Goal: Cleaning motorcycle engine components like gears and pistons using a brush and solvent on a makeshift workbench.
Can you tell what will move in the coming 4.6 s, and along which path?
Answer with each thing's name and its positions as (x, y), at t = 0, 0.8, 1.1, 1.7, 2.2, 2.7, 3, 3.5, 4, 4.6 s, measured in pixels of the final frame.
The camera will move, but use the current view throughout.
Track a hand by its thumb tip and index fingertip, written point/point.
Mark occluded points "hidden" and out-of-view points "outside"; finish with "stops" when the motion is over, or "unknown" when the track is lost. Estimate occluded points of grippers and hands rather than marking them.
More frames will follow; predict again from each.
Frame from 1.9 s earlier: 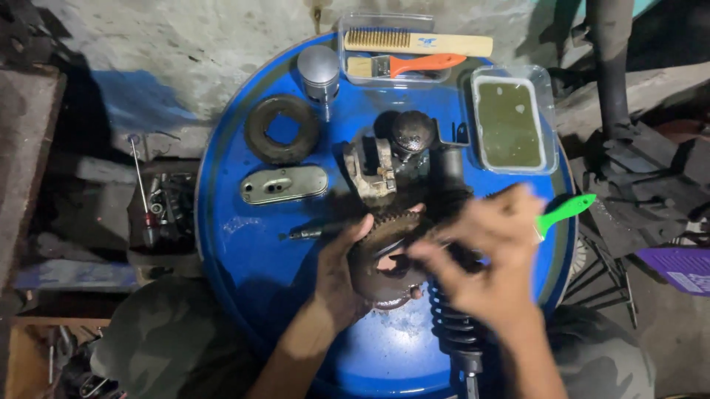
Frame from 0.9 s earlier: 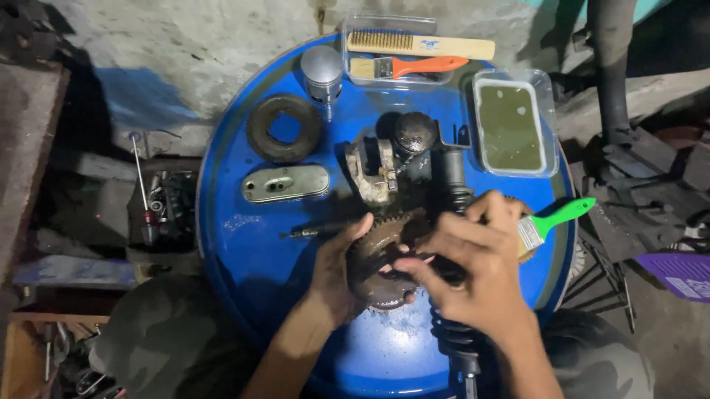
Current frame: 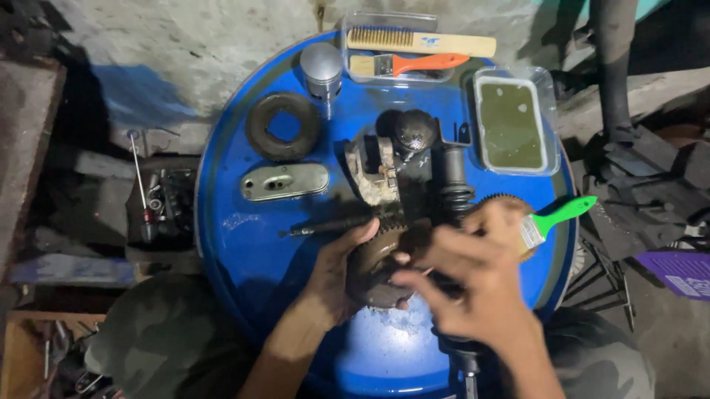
rusty toothed steel gear: (387, 265) (386, 265) (385, 265) (385, 265) (384, 263) (386, 267) (387, 266) (374, 257) (382, 266) (384, 267)
small black scrubbing brush: (416, 267) (433, 250) (433, 247) (439, 240) (417, 266) (437, 244) (446, 238) (425, 258) (439, 255) (419, 264)
left hand: (373, 223)/(410, 237) (371, 223)/(412, 237) (371, 222)/(414, 232) (369, 221)/(420, 226) (369, 223)/(402, 234) (371, 224)/(410, 236) (370, 222)/(419, 220) (363, 219)/(398, 216) (366, 221)/(419, 223) (368, 226)/(398, 231)
right hand: (392, 280)/(411, 263) (410, 263)/(454, 269) (411, 257)/(445, 255) (419, 248)/(453, 252) (390, 274)/(415, 262) (419, 256)/(454, 256) (431, 250)/(454, 241) (399, 267)/(421, 256) (414, 260)/(443, 251) (391, 265)/(416, 268)

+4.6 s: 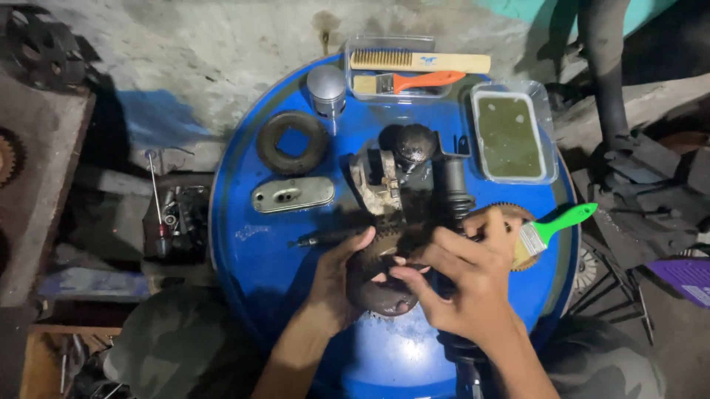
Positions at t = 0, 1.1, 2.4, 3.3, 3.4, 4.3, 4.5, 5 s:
small black scrubbing brush: (417, 265) (420, 245) (426, 257) (426, 253) (448, 237) (441, 246) (428, 257) (419, 259)
left hand: (370, 232)/(399, 237) (356, 231)/(404, 217) (384, 245)/(407, 255) (367, 244)/(404, 229) (365, 242)/(405, 221) (368, 241)/(413, 225) (368, 245)/(406, 226) (360, 242)/(397, 220)
right hand: (391, 266)/(415, 269) (396, 252)/(416, 252) (407, 269)/(445, 267) (405, 259)/(433, 263) (429, 237)/(452, 236) (421, 252)/(454, 253) (410, 268)/(444, 266) (391, 269)/(416, 261)

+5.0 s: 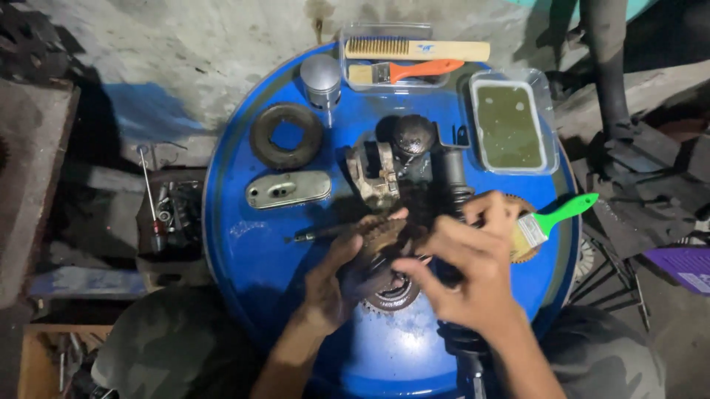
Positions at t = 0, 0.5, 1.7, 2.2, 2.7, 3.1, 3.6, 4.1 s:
rusty toothed steel gear: (374, 258) (380, 266) (360, 244) (354, 247) (366, 260) (375, 251) stops
small black scrubbing brush: (418, 256) (408, 273) (477, 202) (631, 214) (602, 206) (442, 232) (440, 217) (445, 215)
left hand: (357, 238)/(395, 215) (371, 235)/(399, 246) (312, 240)/(353, 219) (298, 224)/(374, 200) (315, 221)/(396, 210) (336, 225)/(396, 206) (350, 237)/(399, 211) (348, 237)/(393, 210)
right hand: (390, 267)/(415, 257) (382, 276)/(395, 270) (466, 207)/(495, 216) (638, 221)/(628, 198) (599, 219)/(626, 221) (429, 242)/(451, 231) (414, 227)/(437, 225) (417, 229)/(439, 230)

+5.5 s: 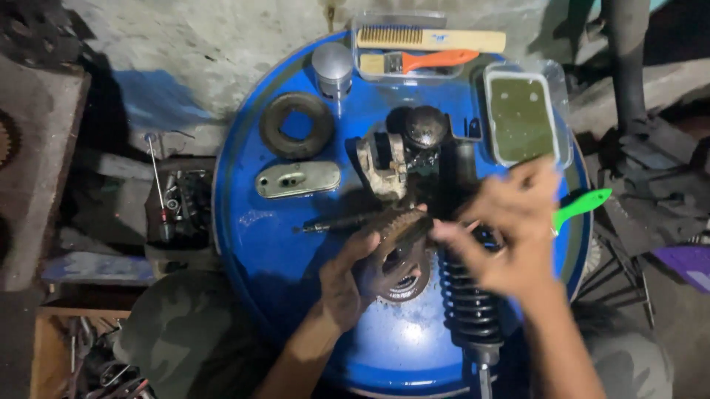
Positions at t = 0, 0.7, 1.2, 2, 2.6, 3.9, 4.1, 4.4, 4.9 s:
rusty toothed steel gear: (395, 253) (391, 263) (388, 248) (374, 243) stops
small black scrubbing brush: (450, 226) (429, 253) (457, 220) (438, 228) stops
left hand: (374, 232)/(417, 217) (385, 229)/(414, 237) (371, 229)/(414, 210) (355, 240)/(395, 196) (356, 240)/(403, 203) stops
right hand: (425, 237)/(454, 236) (409, 256)/(449, 259) (428, 231)/(465, 235) (413, 236)/(432, 239) stops

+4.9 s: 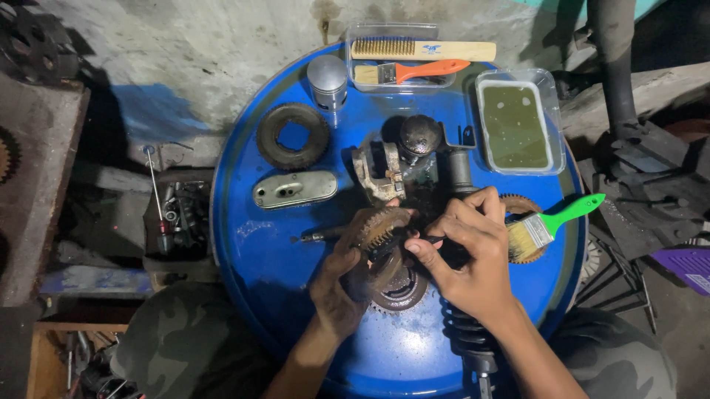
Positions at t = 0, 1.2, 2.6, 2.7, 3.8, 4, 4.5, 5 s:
rusty toothed steel gear: (374, 250) (374, 250) (374, 251) (374, 250) (375, 254) (374, 255) (384, 256) (392, 265)
small black scrubbing brush: (429, 238) (429, 238) (429, 240) (429, 238) (436, 235) (452, 220) (436, 240) (453, 226)
left hand: (356, 253)/(397, 210) (356, 253)/(401, 213) (357, 255)/(399, 212) (357, 254)/(399, 212) (348, 256)/(398, 212) (340, 255)/(391, 211) (350, 247)/(399, 212) (366, 240)/(416, 220)
right hand: (408, 244)/(426, 249) (407, 243)/(426, 250) (407, 244)/(426, 249) (408, 244)/(426, 249) (415, 238)/(435, 243) (431, 222)/(452, 232) (412, 244)/(438, 243) (424, 238)/(458, 242)

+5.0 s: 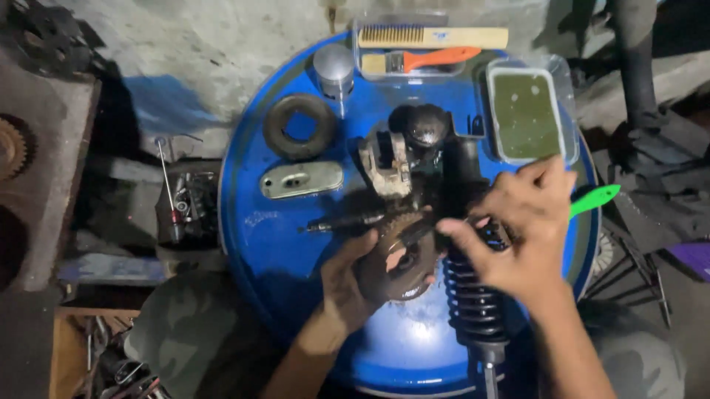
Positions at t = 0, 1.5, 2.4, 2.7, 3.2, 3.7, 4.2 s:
small black scrubbing brush: (459, 218) (433, 247) (441, 236) (438, 241) (434, 242) (424, 253) (438, 239)
left hand: (371, 232)/(423, 213) (379, 235)/(415, 223) (371, 239)/(403, 216) (371, 238)/(406, 218) (370, 238)/(408, 208) (374, 237)/(401, 207) (373, 236)/(411, 209)
right hand: (430, 230)/(463, 234) (407, 251)/(452, 257) (418, 246)/(442, 237) (410, 250)/(446, 247) (408, 249)/(442, 249) (406, 252)/(438, 249) (414, 241)/(448, 243)

